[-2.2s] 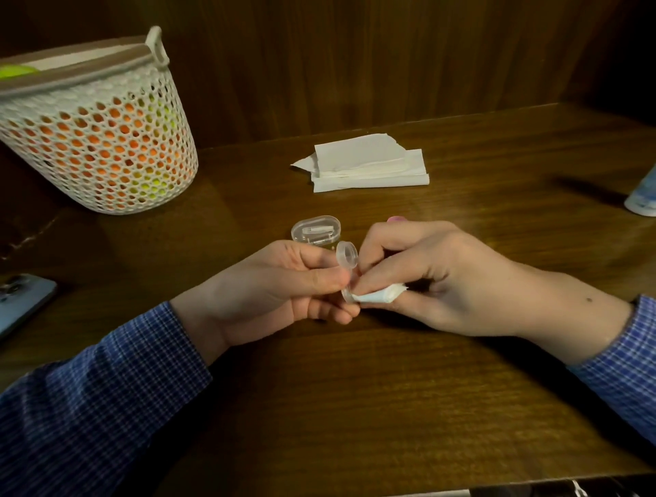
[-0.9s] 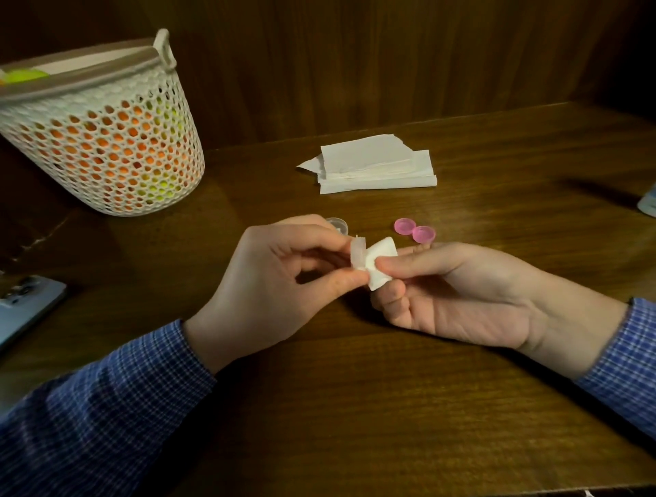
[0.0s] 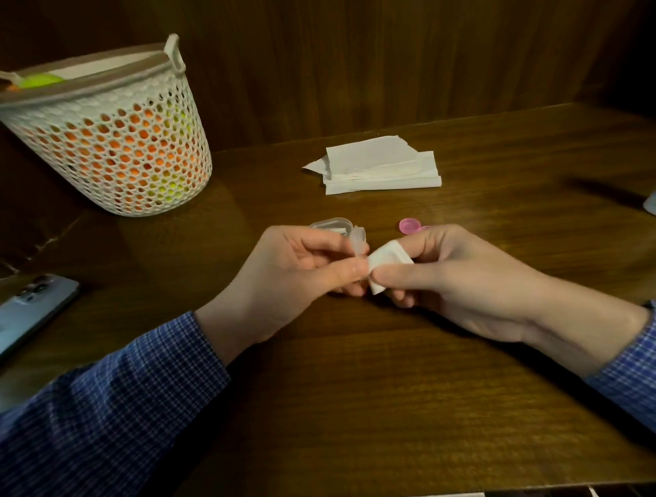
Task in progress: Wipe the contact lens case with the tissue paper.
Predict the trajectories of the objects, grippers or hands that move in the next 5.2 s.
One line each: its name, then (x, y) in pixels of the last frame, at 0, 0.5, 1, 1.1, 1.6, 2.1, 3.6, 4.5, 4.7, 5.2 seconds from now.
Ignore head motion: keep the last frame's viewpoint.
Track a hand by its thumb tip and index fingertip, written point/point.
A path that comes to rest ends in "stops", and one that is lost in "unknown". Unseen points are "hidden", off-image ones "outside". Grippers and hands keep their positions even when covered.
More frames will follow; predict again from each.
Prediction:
clear contact lens case base: (359, 248) (348, 238) (367, 241) (372, 242) (360, 254) (359, 246) (359, 247) (356, 247) (364, 246) (354, 240)
small folded white tissue: (388, 263) (404, 222) (401, 234) (408, 231) (409, 228) (395, 254) (393, 255) (392, 262) (391, 253) (397, 233)
left hand: (359, 270)/(370, 256) (348, 252)/(364, 233) (377, 268)/(369, 222) (363, 241)/(367, 237) (365, 266)/(383, 268) (361, 269)/(376, 269) (365, 266)/(367, 258) (363, 257)/(377, 264) (369, 273)/(368, 246) (361, 263)/(371, 244)
right hand: (372, 278)/(361, 280) (399, 230)/(381, 232) (386, 244)/(373, 247) (393, 242)/(384, 246) (393, 239)/(385, 241) (377, 267)/(363, 260) (376, 270)/(369, 281) (371, 273)/(355, 270) (376, 264)/(373, 277) (382, 243)/(374, 256)

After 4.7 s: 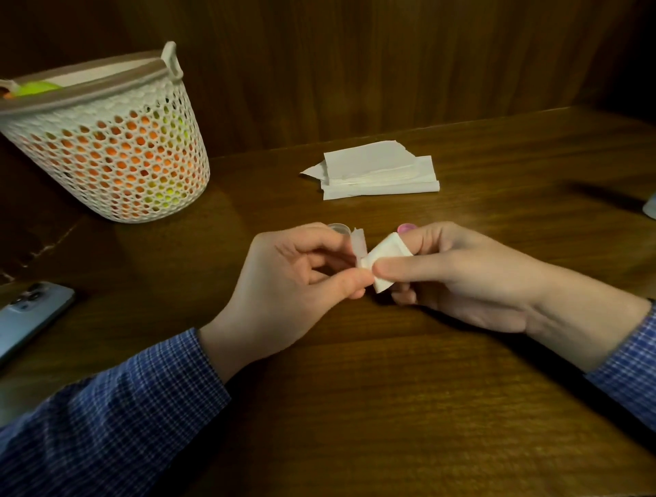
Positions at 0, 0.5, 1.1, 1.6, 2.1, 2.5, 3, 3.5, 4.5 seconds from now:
clear contact lens case base: (361, 252) (351, 246) (364, 263) (368, 273) (368, 283) (363, 276) (358, 268) (351, 268) (362, 268)
small folded white tissue: (388, 259) (394, 239) (396, 249) (397, 259) (395, 264) (376, 268) (406, 253) (391, 259) (403, 245)
left hand: (366, 279)/(366, 252) (358, 269)/(369, 250) (363, 268)/(369, 224) (362, 279)/(371, 228) (374, 302)/(387, 274) (377, 309)/(390, 275) (369, 297)/(371, 244) (367, 283)/(370, 258) (371, 280)/(378, 255)
right hand: (373, 271)/(371, 284) (379, 249)/(372, 262) (381, 262)/(365, 260) (380, 268)/(366, 268) (377, 278)/(368, 272) (357, 278)/(350, 268) (388, 265)/(383, 258) (369, 269)/(371, 264) (385, 252)/(374, 257)

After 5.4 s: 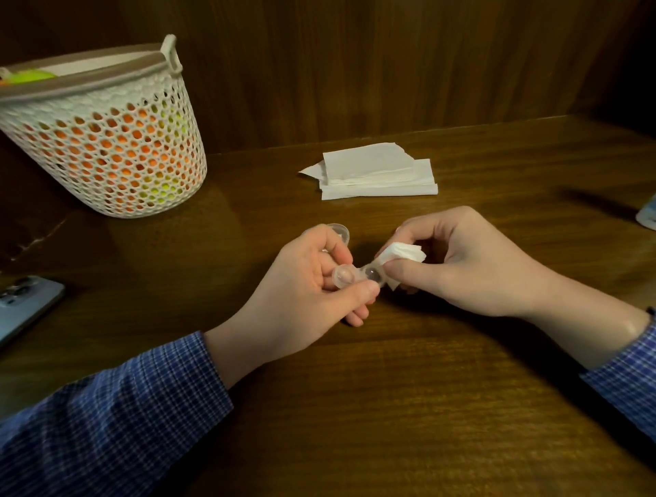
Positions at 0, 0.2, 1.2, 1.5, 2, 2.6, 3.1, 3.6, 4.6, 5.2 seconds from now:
clear contact lens case base: (359, 276) (355, 272) (375, 306) (375, 309) (354, 294) (350, 284) (343, 282) (336, 279) hidden hidden
small folded white tissue: (401, 256) (394, 255) (398, 279) (399, 283) (390, 276) (421, 243) (482, 193) (479, 190) (422, 254) (427, 243)
pink lens case cap: hidden hidden (422, 238) (422, 238) (422, 238) (422, 238) (422, 238) (424, 241) (393, 271) (405, 273)
left hand: (369, 288)/(355, 267) (373, 285)/(353, 265) (382, 316)/(386, 260) (382, 314)/(377, 259) (386, 306)/(352, 241) (369, 297)/(347, 240) (419, 249)/(415, 200) (436, 242)/(432, 238) (404, 292)/(410, 254) (397, 265)/(419, 263)
right hand: (383, 266)/(378, 269) (376, 266)/(374, 262) (380, 294)/(372, 295) (382, 298)/(371, 302) (370, 288)/(367, 295) (405, 248)/(406, 248) (472, 192)/(475, 187) (468, 193)/(468, 188) (399, 266)/(406, 263) (402, 255)/(406, 243)

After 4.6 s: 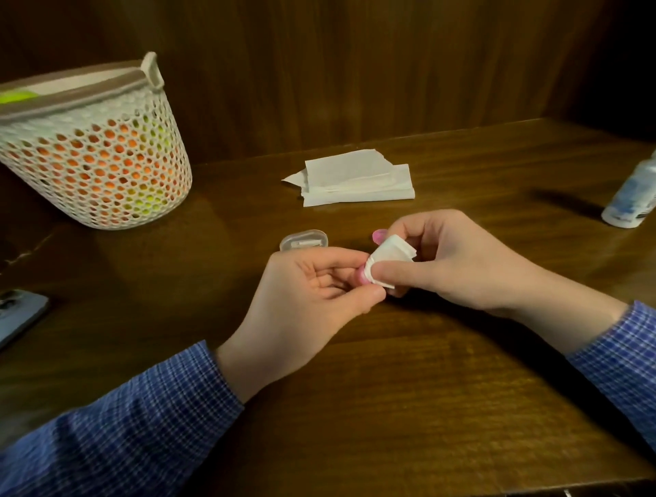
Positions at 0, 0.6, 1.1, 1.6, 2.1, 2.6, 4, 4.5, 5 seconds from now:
small folded white tissue: (390, 257) (393, 247) (398, 253) (396, 249) (400, 254) (397, 252) (380, 240) (372, 240) (374, 265)
pink lens case cap: (364, 275) (374, 275) (372, 272) (363, 253) (372, 276) (366, 256) (360, 245) (351, 244) (354, 243)
left hand: (375, 295)/(379, 258) (364, 268)/(387, 266) (363, 259)/(390, 280) (370, 271)/(371, 238) (360, 261)/(388, 281) (373, 273)/(378, 235) (360, 261)/(372, 244) (354, 256)/(373, 250) (359, 255)/(387, 263)
right hand: (368, 269)/(375, 266) (369, 259)/(374, 247) (373, 255)/(362, 254) (360, 246)/(365, 251) (371, 257)/(360, 250) (362, 247)/(357, 260) (377, 250)/(365, 234) (375, 248)/(366, 228) (379, 262)/(362, 238)

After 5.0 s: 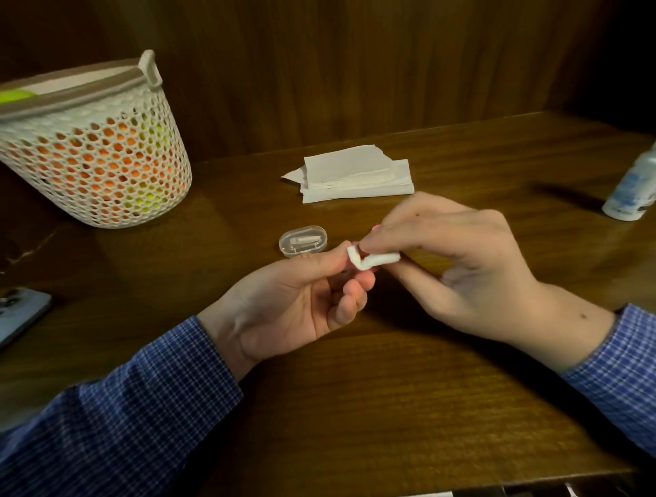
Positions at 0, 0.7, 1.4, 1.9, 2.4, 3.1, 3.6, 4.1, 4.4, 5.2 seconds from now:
small folded white tissue: (372, 259) (376, 232) (403, 209) (389, 229) (425, 196) (426, 193) (372, 260) (372, 245) (376, 251) (383, 281)
pink lens case cap: (351, 238) (354, 237) (340, 238) (289, 298) (308, 310) stops
pink lens case cap: hidden hidden (382, 233) (382, 233) (382, 233) (378, 223) (364, 232) (345, 244) (347, 243) (354, 277)
left hand: (356, 249)/(384, 257) (358, 250)/(372, 243) (345, 247)/(352, 229) (294, 311)/(297, 285) (311, 278)/(310, 244) (387, 224)/(390, 220) (352, 281)/(355, 241) (345, 261)/(358, 225) (346, 263)/(356, 226) (353, 269)/(378, 287)
right hand: (376, 256)/(360, 233) (374, 244)/(363, 223) (403, 216)/(386, 200) (388, 237)/(380, 220) (423, 196)/(418, 190) (423, 192)/(419, 184) (371, 266)/(354, 257) (369, 252)/(351, 239) (373, 253)/(350, 235) (382, 268)/(352, 269)

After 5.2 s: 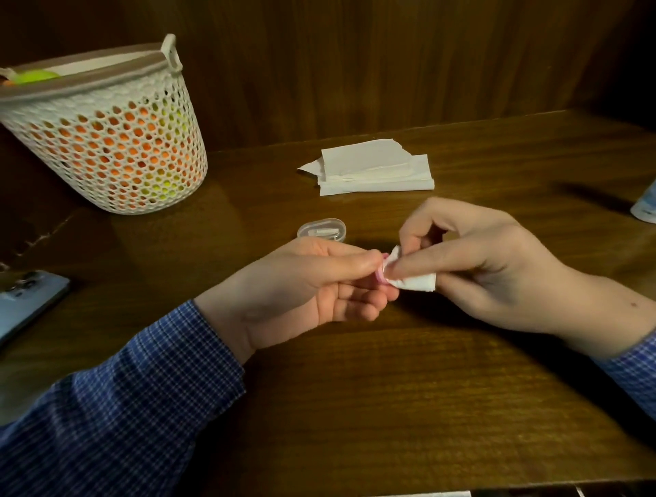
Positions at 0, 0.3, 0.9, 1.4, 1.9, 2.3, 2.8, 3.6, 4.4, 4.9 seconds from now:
small folded white tissue: (410, 276) (402, 255) (414, 233) (418, 255) (413, 230) (422, 245) (409, 237) (401, 250) (422, 242) (424, 242)
pink lens case cap: (382, 271) (380, 256) (377, 238) (387, 229) (383, 238) (387, 227) (378, 234) (382, 245) (386, 243) (385, 237)
left hand: (381, 262)/(404, 281) (372, 247)/(391, 249) (378, 250)/(376, 203) (379, 238)/(405, 226) (368, 238)/(368, 222) (379, 232)/(403, 228) (381, 249)/(380, 209) (381, 235)/(403, 246) (383, 225)/(403, 251) (377, 232)/(396, 245)
right hand: (410, 262)/(378, 262) (396, 255)/(369, 240) (386, 244)/(374, 240) (403, 244)/(386, 229) (398, 248)/(371, 240) (402, 240)/(388, 227) (396, 242)/(371, 222) (400, 245)/(377, 234) (389, 254)/(384, 249) (388, 254)/(385, 252)

